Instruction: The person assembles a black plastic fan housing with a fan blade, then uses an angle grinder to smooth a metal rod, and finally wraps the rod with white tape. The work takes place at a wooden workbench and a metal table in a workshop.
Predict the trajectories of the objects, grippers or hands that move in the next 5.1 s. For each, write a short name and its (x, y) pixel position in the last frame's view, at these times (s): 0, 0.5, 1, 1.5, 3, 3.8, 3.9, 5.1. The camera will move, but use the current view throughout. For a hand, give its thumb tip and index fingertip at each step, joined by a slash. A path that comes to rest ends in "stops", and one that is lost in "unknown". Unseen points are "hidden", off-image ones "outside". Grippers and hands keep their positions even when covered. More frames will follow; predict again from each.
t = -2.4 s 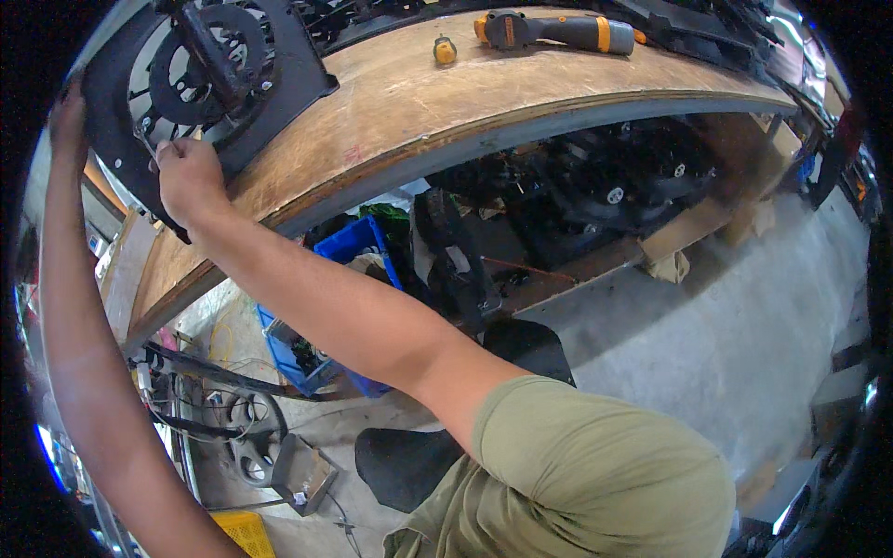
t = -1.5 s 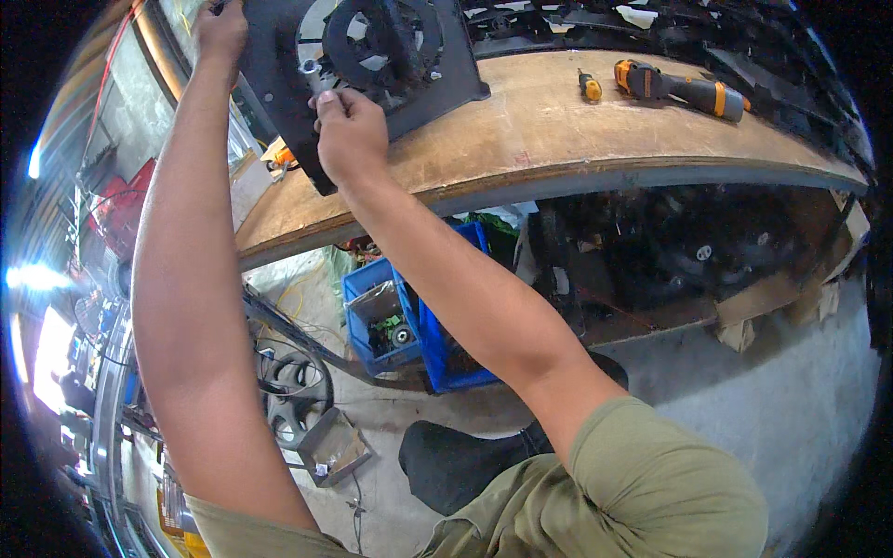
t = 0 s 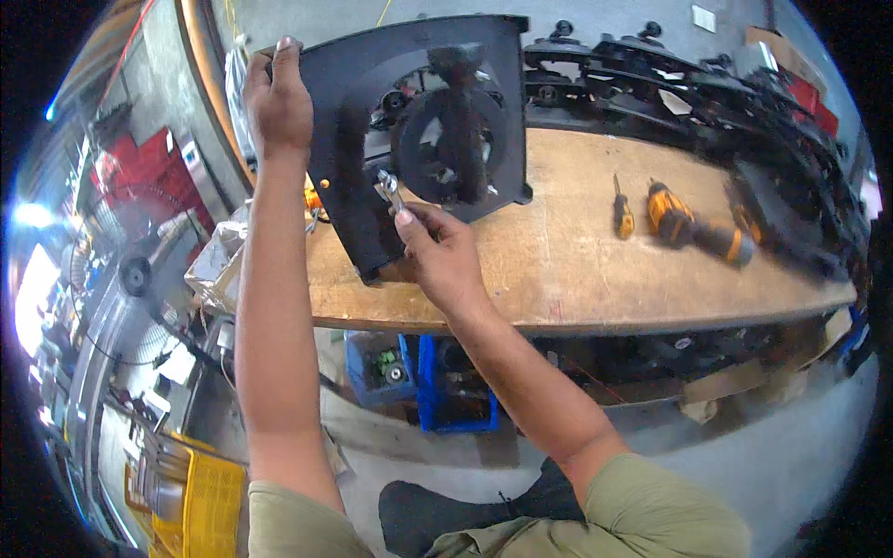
black square fan housing: (416, 137) (418, 121) (423, 117) (422, 121) (428, 108) (429, 113) (428, 113) (472, 175)
silver wrench: (393, 198) (398, 243) (424, 250) (409, 243) (428, 276) (485, 113) (484, 114) (604, 209)
left hand: (288, 47)/(291, 54) (353, 77)/(347, 97) (399, 95)/(397, 116) (402, 90)/(401, 105) (406, 92)/(410, 112) (418, 91)/(386, 103) (421, 88)/(391, 102) (487, 144)/(476, 161)
right hand: (397, 214)/(390, 213) (401, 239)/(396, 262) (426, 255)/(427, 275) (416, 244)/(392, 281) (460, 274)/(427, 303) (496, 124)/(518, 117) (495, 125)/(518, 119) (605, 224)/(600, 215)

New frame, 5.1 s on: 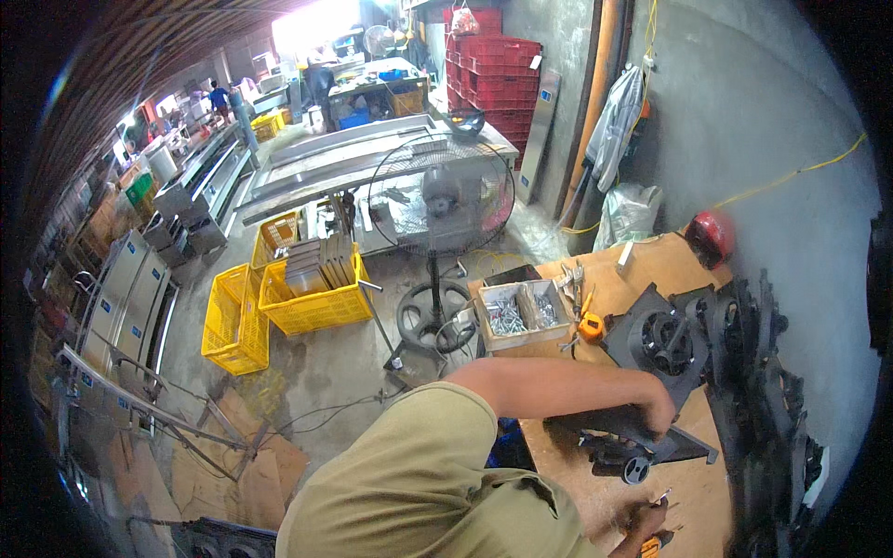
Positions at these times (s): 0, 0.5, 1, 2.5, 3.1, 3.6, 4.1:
black square fan housing: (631, 439) (626, 442) (611, 424) outside hidden hidden hidden
left hand: (650, 441)/(644, 433) (643, 446)/(639, 435) (643, 429)/(641, 416) outside/(674, 557) (618, 482)/(624, 473) (599, 475)/(601, 463) (597, 495)/(602, 485)
right hand: (650, 506)/(659, 498) (640, 491)/(647, 488) (609, 513)/(618, 512) outside unknown

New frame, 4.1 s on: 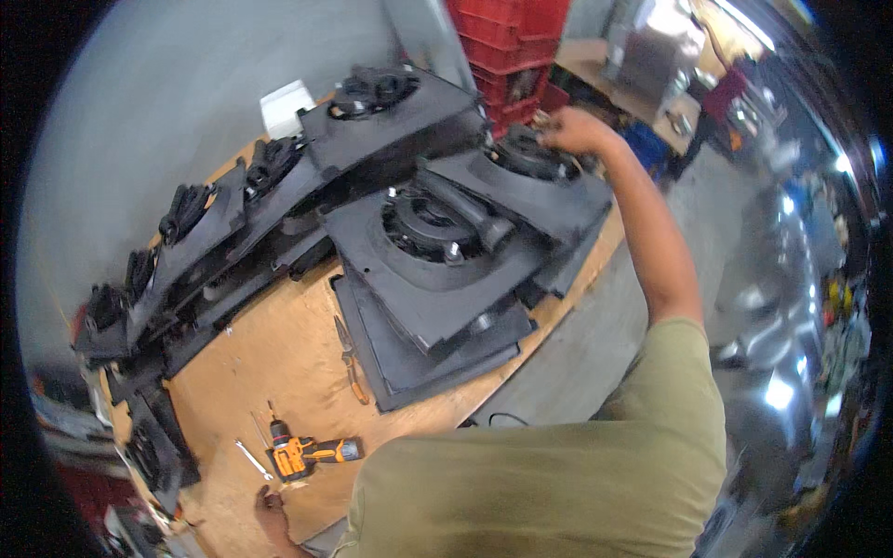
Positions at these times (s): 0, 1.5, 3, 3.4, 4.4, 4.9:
orange cordless drill: (304, 453) (304, 453) (297, 447) (281, 445) (286, 439) (287, 438)
left hand: (274, 494)/(267, 487) (408, 524)/(400, 512) (275, 474)/(267, 467) (239, 519)/(233, 512) (148, 446)/(146, 437) (165, 473)/(161, 468)
right hand: (542, 142)/(548, 132) (551, 505)/(551, 500) (338, 447)/(310, 418) (313, 440)/(296, 421) (317, 438)/(295, 407) (326, 436)/(301, 404)

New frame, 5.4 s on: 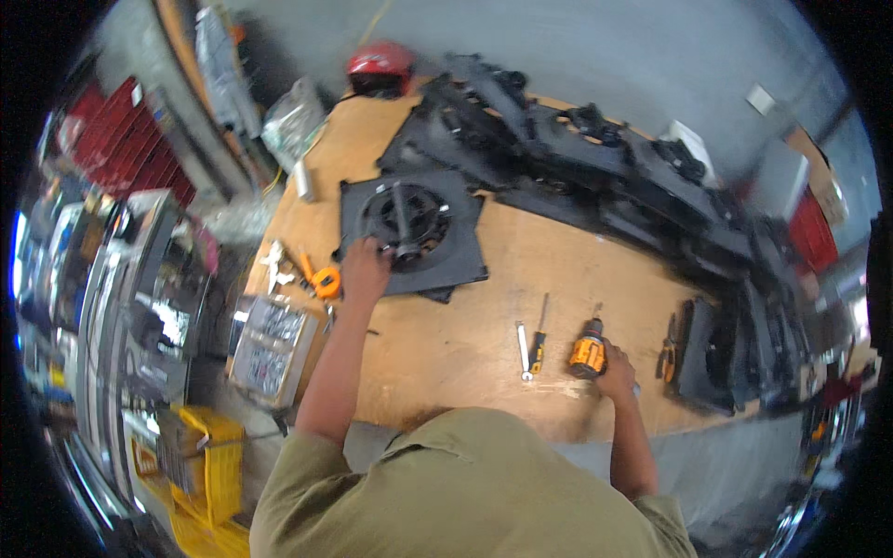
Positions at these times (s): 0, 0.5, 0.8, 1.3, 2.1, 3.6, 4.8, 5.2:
clear plastic box of screws: (272, 349) (272, 349) (272, 349) (272, 349) (272, 349) (272, 349) (335, 133) (340, 149)
roll of white tape: hidden hidden hidden hidden hidden (423, 367) (431, 332) (433, 332)
left hand: (388, 254)/(378, 247) (383, 355)/(381, 347) (337, 360)/(333, 353) (372, 474)/(369, 471) (428, 383)/(424, 380) (360, 416)/(331, 407) (326, 154)/(326, 157) (308, 201)/(309, 202)
right hand: (597, 375)/(606, 337) (535, 375)/(542, 352) (507, 374)/(509, 352) (511, 354)/(504, 329) (470, 405)/(455, 377) (426, 369)/(428, 353) (437, 337)/(447, 322) (441, 342)/(450, 325)

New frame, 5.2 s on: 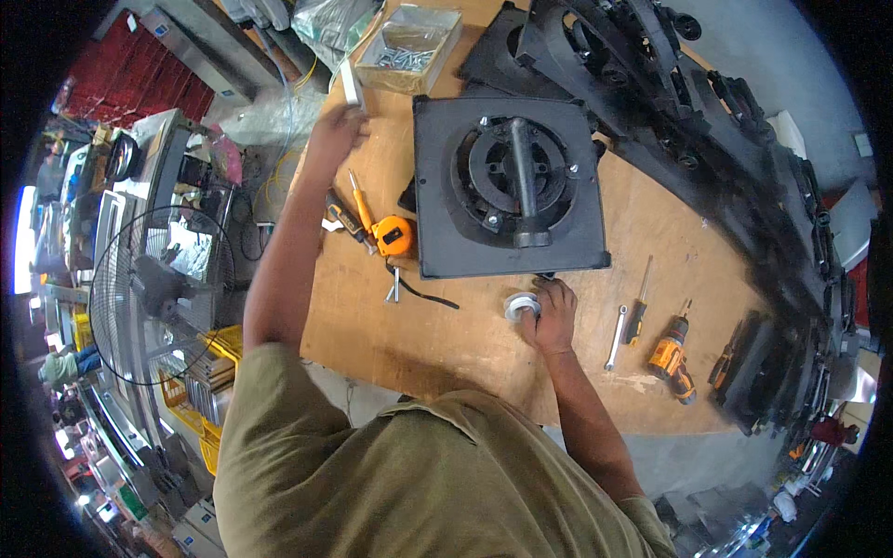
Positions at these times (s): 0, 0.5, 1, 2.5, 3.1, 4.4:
short metal rod: (395, 283) (404, 279) (400, 282) (381, 296) (442, 466) outside
left hand: (360, 115)/(362, 115) (405, 291)/(393, 282) (397, 295)/(390, 281) (390, 298)/(393, 283) (434, 441)/(438, 429) outside
right hand: (524, 311)/(535, 290) (533, 299)/(541, 279) (526, 300)/(537, 280) (530, 295)/(538, 274) (504, 363)/(500, 345) outside

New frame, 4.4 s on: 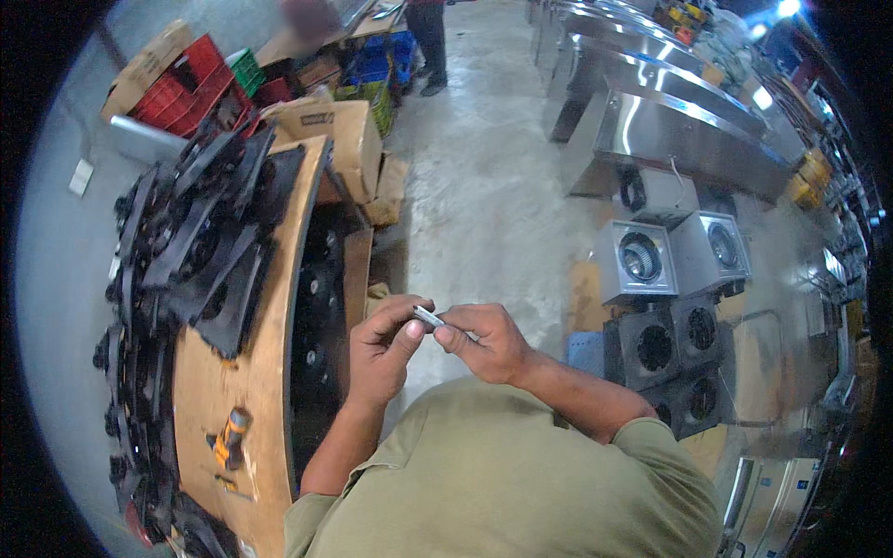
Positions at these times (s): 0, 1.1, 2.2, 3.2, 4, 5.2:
short metal rod: (435, 322) (449, 92) hidden outside outside outside
left hand: (420, 326)/(424, 309) (451, 98)/(451, 93) (466, 32)/(463, 32) outside outside outside
right hand: (432, 337)/(435, 336) (560, 217)/(562, 227) (544, 54)/(545, 59) (509, 11)/(511, 13) outside outside

